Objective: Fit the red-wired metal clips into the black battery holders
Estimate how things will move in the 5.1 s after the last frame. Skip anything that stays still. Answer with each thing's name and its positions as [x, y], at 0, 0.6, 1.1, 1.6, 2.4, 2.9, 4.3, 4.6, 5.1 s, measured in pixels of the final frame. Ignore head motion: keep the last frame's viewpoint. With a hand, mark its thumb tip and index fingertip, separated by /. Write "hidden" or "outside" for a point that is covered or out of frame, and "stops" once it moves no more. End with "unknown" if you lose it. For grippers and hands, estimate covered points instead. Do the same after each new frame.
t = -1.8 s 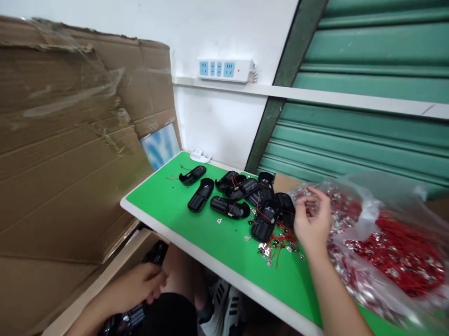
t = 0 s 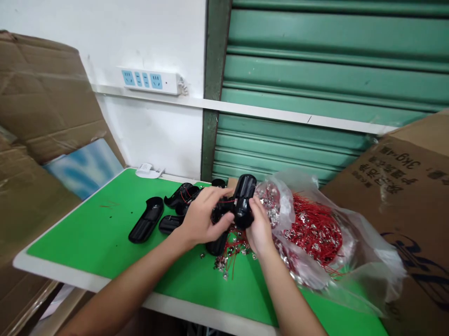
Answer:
black battery holder: [243, 200] [247, 239] [233, 214] [234, 201] [230, 212] [229, 210] [227, 208] [228, 207] [231, 207]
left hand: [232, 212]/[232, 190] [219, 191]/[229, 210] [229, 203]/[240, 215] [236, 216]/[231, 189] [227, 202]/[242, 202] [233, 213]/[231, 190] [228, 215]/[232, 191] stops
right hand: [249, 199]/[245, 193] [245, 227]/[236, 223] [273, 193]/[255, 193] [256, 197]/[251, 196] [239, 201]/[244, 203] [238, 207]/[232, 202] [233, 213]/[231, 202] [232, 215]/[229, 206] [235, 210]/[242, 187]

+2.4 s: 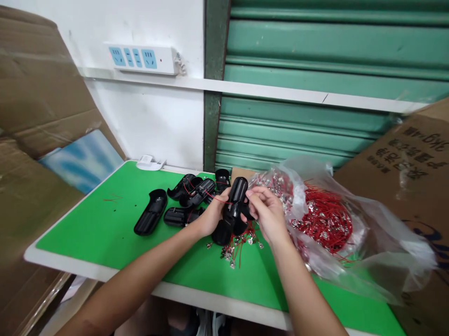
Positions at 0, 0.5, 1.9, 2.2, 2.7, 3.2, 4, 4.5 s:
left hand: [233, 193]/[248, 192] [239, 204]/[236, 179] [234, 206]/[238, 180] [233, 208]/[239, 180] [234, 206]/[242, 180] [237, 202]/[245, 186] [237, 203]/[247, 191] [241, 205]/[246, 191]
right hand: [246, 191]/[251, 193] [245, 197]/[239, 192] [240, 204]/[238, 192] [239, 205]/[236, 196] [242, 200]/[248, 176] [239, 204]/[245, 179] [236, 203]/[243, 179] [242, 199]/[244, 177]

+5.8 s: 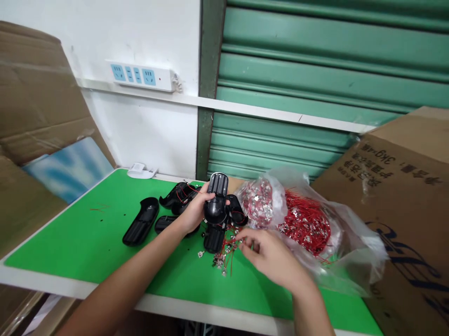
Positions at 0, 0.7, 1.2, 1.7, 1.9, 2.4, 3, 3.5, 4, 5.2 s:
black battery holder: [217, 198] [217, 200] [217, 200] [217, 199] [217, 200] [217, 199] [214, 202] [213, 204] [217, 204] [220, 208]
red-wired metal clip: hidden hidden hidden hidden hidden [231, 242] [232, 198] [233, 201] [230, 197] [222, 206]
left hand: [217, 194]/[221, 182] [221, 193]/[222, 186] [221, 193]/[223, 186] [219, 191]/[222, 185] [219, 191]/[222, 185] [216, 186]/[222, 184] [219, 193]/[228, 196] [215, 195]/[230, 195] [216, 196]/[231, 200] [220, 193]/[232, 206]
right hand: [242, 243]/[233, 241] [239, 248]/[228, 248] [241, 246]/[235, 247] [233, 252]/[224, 247] [232, 251]/[224, 252] [237, 235]/[234, 239] [241, 201]/[238, 203] [240, 202]/[240, 200] [239, 200]/[237, 200] [230, 206]/[226, 207]

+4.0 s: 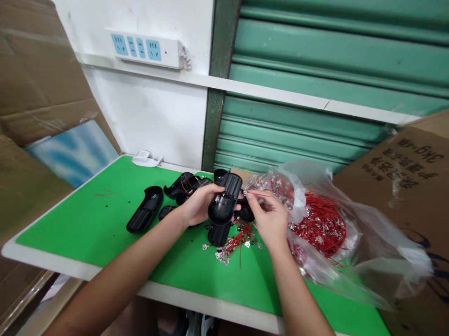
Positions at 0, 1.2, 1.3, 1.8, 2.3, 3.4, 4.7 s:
red-wired metal clip: [240, 191] [230, 200] [231, 200] [230, 199] [228, 200] [237, 211] [228, 214]
left hand: [225, 189]/[240, 194] [229, 186]/[241, 201] [229, 186]/[241, 200] [229, 184]/[243, 199] [229, 187]/[241, 198] [238, 200]/[238, 192] [241, 204]/[239, 187]
right hand: [250, 194]/[247, 195] [239, 201]/[234, 202] [240, 201]/[235, 201] [239, 201]/[234, 201] [237, 201]/[233, 203] [242, 201]/[245, 180] [244, 199]/[246, 178]

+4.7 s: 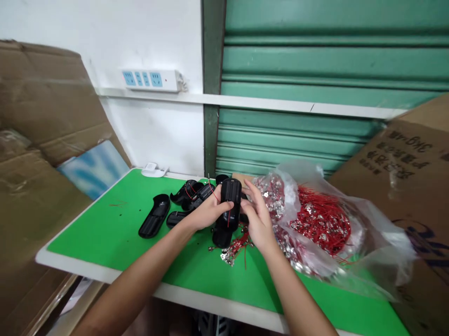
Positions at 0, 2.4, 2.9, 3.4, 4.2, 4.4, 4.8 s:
black battery holder: [230, 201] outside hidden hidden hidden hidden hidden
black battery holder: [222, 236] [222, 236] [222, 236] [224, 226] [232, 226] [238, 224] [234, 202]
left hand: [239, 205]/[237, 189] outside unknown

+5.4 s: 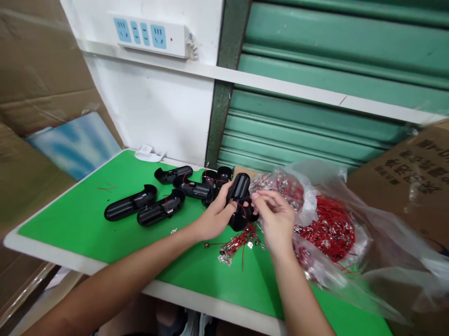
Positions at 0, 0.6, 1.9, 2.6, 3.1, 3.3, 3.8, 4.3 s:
black battery holder: [239, 198] [237, 202] [239, 200] [239, 202] [239, 203] [239, 203] [223, 187] [211, 176]
left hand: [239, 201]/[239, 182] [235, 202]/[236, 179] [234, 204]/[241, 183] [238, 205]/[247, 180] [238, 204]/[248, 186] [238, 203]/[248, 186] [224, 184]/[228, 171] [210, 171]/[211, 159]
right hand: [252, 194]/[256, 194] [246, 203]/[237, 199] [240, 206]/[246, 194] [244, 201]/[255, 176] [239, 205]/[249, 181] [239, 205]/[248, 182] [252, 201]/[264, 178] [216, 239]/[214, 245]

